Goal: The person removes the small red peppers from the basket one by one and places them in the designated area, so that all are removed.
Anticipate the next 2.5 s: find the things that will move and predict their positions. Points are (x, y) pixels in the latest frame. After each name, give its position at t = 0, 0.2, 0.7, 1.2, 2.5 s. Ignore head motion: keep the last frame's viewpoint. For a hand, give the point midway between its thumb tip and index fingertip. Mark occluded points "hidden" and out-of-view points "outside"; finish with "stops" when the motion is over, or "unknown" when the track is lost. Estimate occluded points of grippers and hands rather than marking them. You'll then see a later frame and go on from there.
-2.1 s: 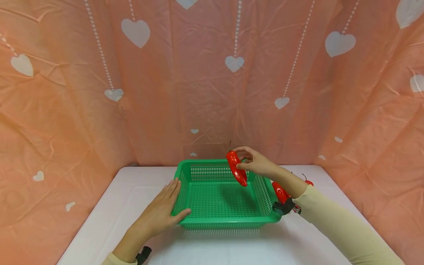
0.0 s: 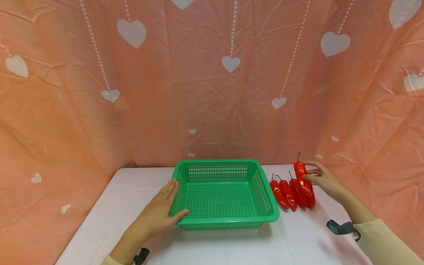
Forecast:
small red pepper: (303, 179) (308, 181) (319, 186) (321, 193) (320, 195)
right hand: (301, 171) (306, 173) (318, 177) (319, 184) (318, 186)

